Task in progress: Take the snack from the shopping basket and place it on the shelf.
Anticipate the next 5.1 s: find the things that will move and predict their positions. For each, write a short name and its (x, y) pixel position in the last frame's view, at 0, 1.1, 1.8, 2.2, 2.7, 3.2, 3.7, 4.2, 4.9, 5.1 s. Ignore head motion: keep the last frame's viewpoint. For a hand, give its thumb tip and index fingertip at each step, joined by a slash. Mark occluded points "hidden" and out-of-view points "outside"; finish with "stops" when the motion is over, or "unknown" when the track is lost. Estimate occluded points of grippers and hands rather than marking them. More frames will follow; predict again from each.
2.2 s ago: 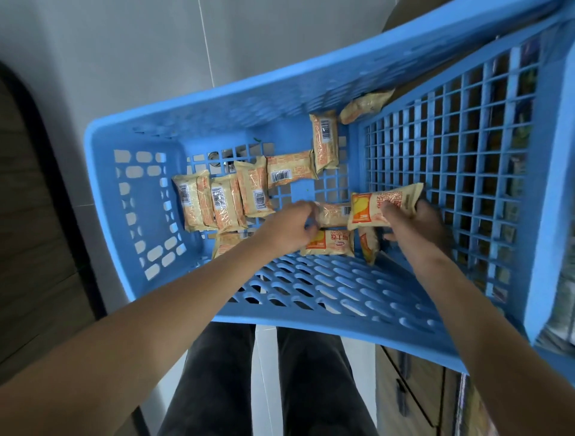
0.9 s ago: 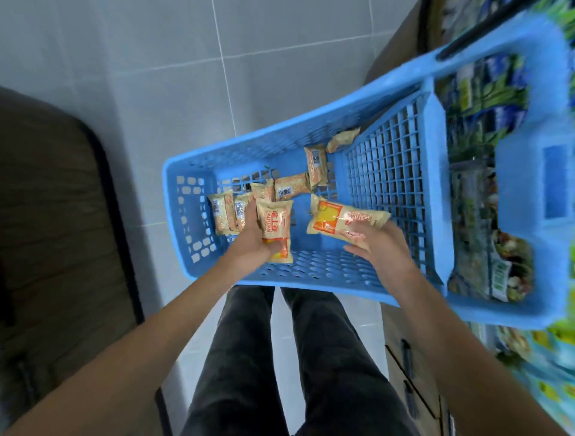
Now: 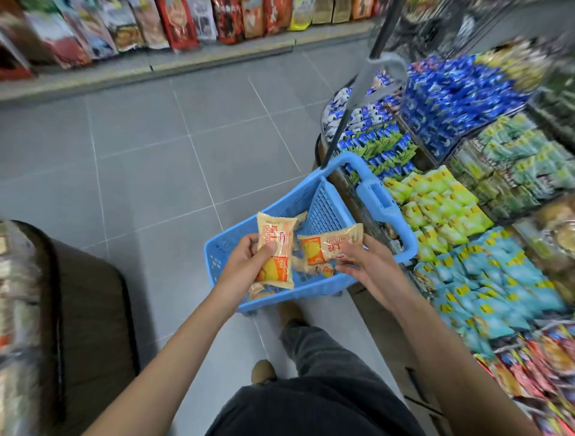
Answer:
tan and orange snack packet: (331, 245) (339, 214) (316, 239) (311, 247) (308, 246) (372, 253) outside outside outside outside
tan and orange snack packet: (276, 250) (320, 207) (303, 240) (300, 248) (298, 244) (357, 246) outside outside outside outside
tan and orange snack packet: (263, 259) (263, 259) (263, 259) (259, 259) (267, 260) (307, 236) (497, 331) outside outside outside
left hand: (273, 240)/(271, 236) (314, 201)/(319, 202) (300, 247)/(303, 247) (273, 278)/(264, 257) (269, 262)/(272, 253) (301, 232)/(304, 235) (492, 322)/(487, 323) outside outside outside
right hand: (339, 245)/(337, 241) (328, 193)/(325, 204) (304, 244)/(307, 234) (303, 250)/(306, 243) (301, 249)/(304, 240) (358, 254)/(365, 243) outside outside outside outside

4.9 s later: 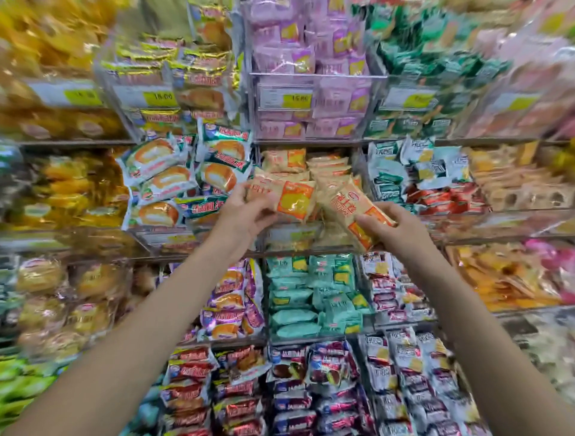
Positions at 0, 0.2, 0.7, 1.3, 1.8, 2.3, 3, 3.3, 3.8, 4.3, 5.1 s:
tan and orange snack packet: (373, 214) (372, 187) (367, 176) (340, 168) (297, 176) (294, 168) (289, 177) (292, 175) hidden hidden hidden
tan and orange snack packet: (355, 213) (355, 191) (352, 180) (324, 175) (296, 186) (294, 184) (293, 196) (294, 191) hidden hidden hidden
tan and orange snack packet: (282, 195) (294, 170) (299, 173) (295, 160) (286, 161) (286, 161) (286, 161) (286, 161) hidden hidden hidden
left hand: (276, 197)/(269, 184) (285, 163)/(270, 165) (285, 160)/(271, 148) (286, 161)/(290, 155) (289, 187)/(293, 167) (284, 182)/(291, 165) (285, 200)/(290, 179) (289, 197)/(289, 175) outside outside outside
right hand: (356, 214)/(361, 207) (359, 191)/(362, 186) (357, 177)/(360, 171) (332, 177)/(331, 159) (293, 186)/(290, 166) (310, 160)/(298, 169) (300, 184)/(301, 165) (319, 183)/(322, 174) outside outside outside

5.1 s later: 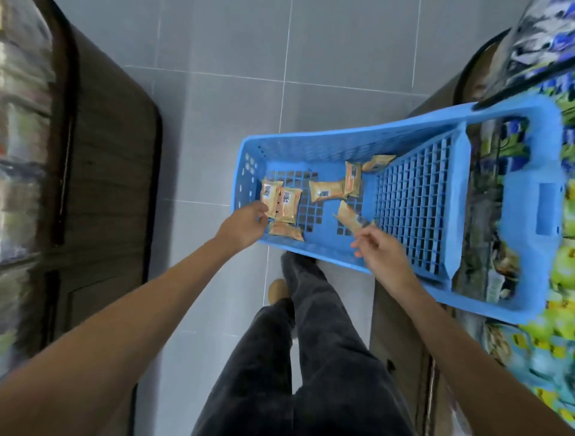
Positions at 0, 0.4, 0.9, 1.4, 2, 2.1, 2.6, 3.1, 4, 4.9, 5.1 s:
tan and orange snack packet: (270, 198) (275, 193) (277, 197) (296, 201) (330, 218) (332, 220) (342, 218) (335, 211) (335, 232) (354, 238) (355, 251)
tan and orange snack packet: (288, 205) (288, 205) (288, 205) (288, 205) (301, 205) (302, 206) (307, 196) (318, 204) (339, 211) (368, 217) (372, 228)
tan and orange snack packet: (327, 190) (327, 190) (327, 190) (327, 190) (327, 190) (327, 190) (327, 190) (327, 190) (327, 190) (327, 197) (322, 209)
left hand: (261, 215)/(266, 212) (269, 200)/(273, 180) (277, 198)/(279, 191) (277, 215)/(285, 205) (301, 206)/(302, 180) (303, 207)/(301, 183) (302, 197)/(305, 185) (314, 214)/(321, 201) (323, 207)/(332, 195) (320, 194)/(332, 198) (318, 197)/(328, 209)
right hand: (358, 238)/(350, 239) (326, 211)/(323, 220) (315, 206)/(309, 209) (305, 193)/(302, 197) (335, 209)/(340, 204) (336, 208)/(341, 207) (345, 199)/(341, 201) (340, 192)/(329, 193) (331, 203)/(334, 202) (363, 207)/(359, 209) (368, 216)/(362, 218)

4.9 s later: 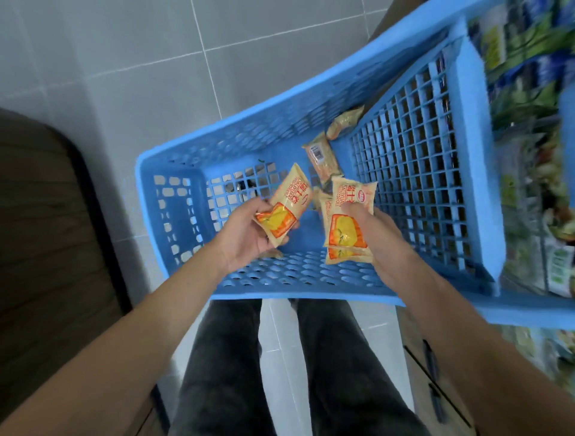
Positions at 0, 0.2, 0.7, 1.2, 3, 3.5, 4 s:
tan and orange snack packet: (340, 252) (347, 307) outside hidden hidden hidden hidden
tan and orange snack packet: (350, 216) (371, 275) hidden hidden hidden hidden hidden
tan and orange snack packet: (284, 205) (268, 249) outside hidden hidden hidden hidden
left hand: (272, 204)/(292, 204) (252, 237)/(279, 246) outside unknown
right hand: (338, 205)/(335, 207) (346, 235)/(339, 240) outside unknown

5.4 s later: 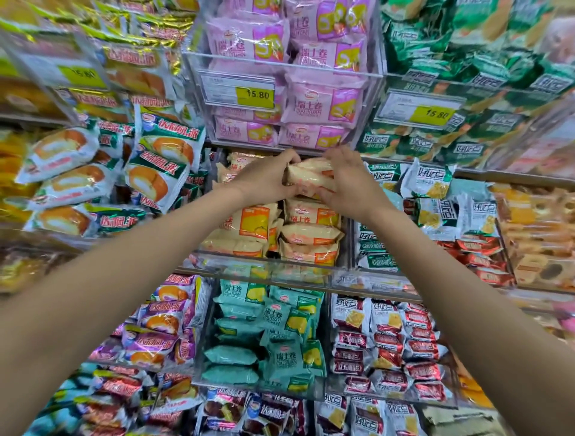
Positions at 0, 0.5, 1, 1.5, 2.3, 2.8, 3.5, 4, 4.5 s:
tan and orange snack packet: (314, 166) (314, 169) (312, 168) (318, 168) (326, 226) hidden hidden hidden hidden
tan and orange snack packet: (311, 177) (313, 182) (311, 188) (316, 188) (325, 243) hidden hidden hidden hidden
left hand: (303, 189)/(299, 166) (302, 185)/(284, 166) (289, 186)/(310, 174) (296, 181)/(312, 166) (229, 406)/(239, 407) unknown
right hand: (312, 189)/(322, 155) (319, 183)/(338, 172) (318, 189)/(326, 168) (333, 190)/(335, 181) (316, 351)/(309, 350) outside outside outside outside

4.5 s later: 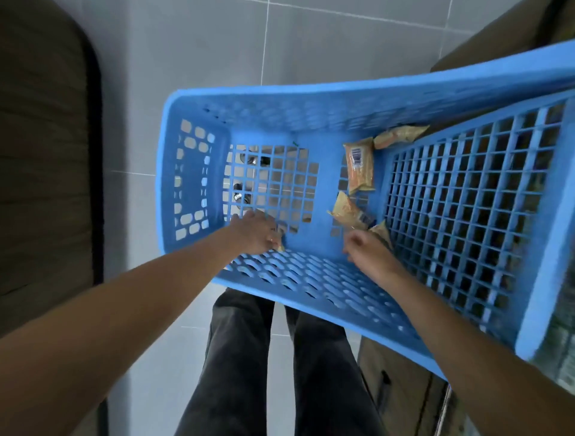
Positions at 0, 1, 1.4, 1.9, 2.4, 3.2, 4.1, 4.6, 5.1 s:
tan and orange snack packet: (275, 238) (384, 253) (397, 261) (391, 256) (399, 242) (409, 271) (459, 293) outside hidden
tan and orange snack packet: (350, 212) (350, 212) (355, 224) (336, 212) (348, 229) (369, 272) (436, 309) outside hidden
tan and orange snack packet: (381, 234) (381, 234) (381, 234) (381, 234) (381, 234) (381, 234) (346, 236) (258, 421) hidden
left hand: (273, 244)/(276, 226) (324, 206)/(323, 205) (336, 230)/(360, 207) (322, 189)/(326, 206) (345, 210)/(319, 217) (381, 233)/(369, 242) (345, 232)/(342, 217) (240, 382)/(239, 366) unknown
right hand: (347, 238)/(341, 248) (382, 239)/(390, 244) (399, 253)/(399, 256) (399, 251)/(396, 245) (388, 229)/(385, 219) (377, 256)/(381, 254) (430, 307)/(452, 289) outside unknown

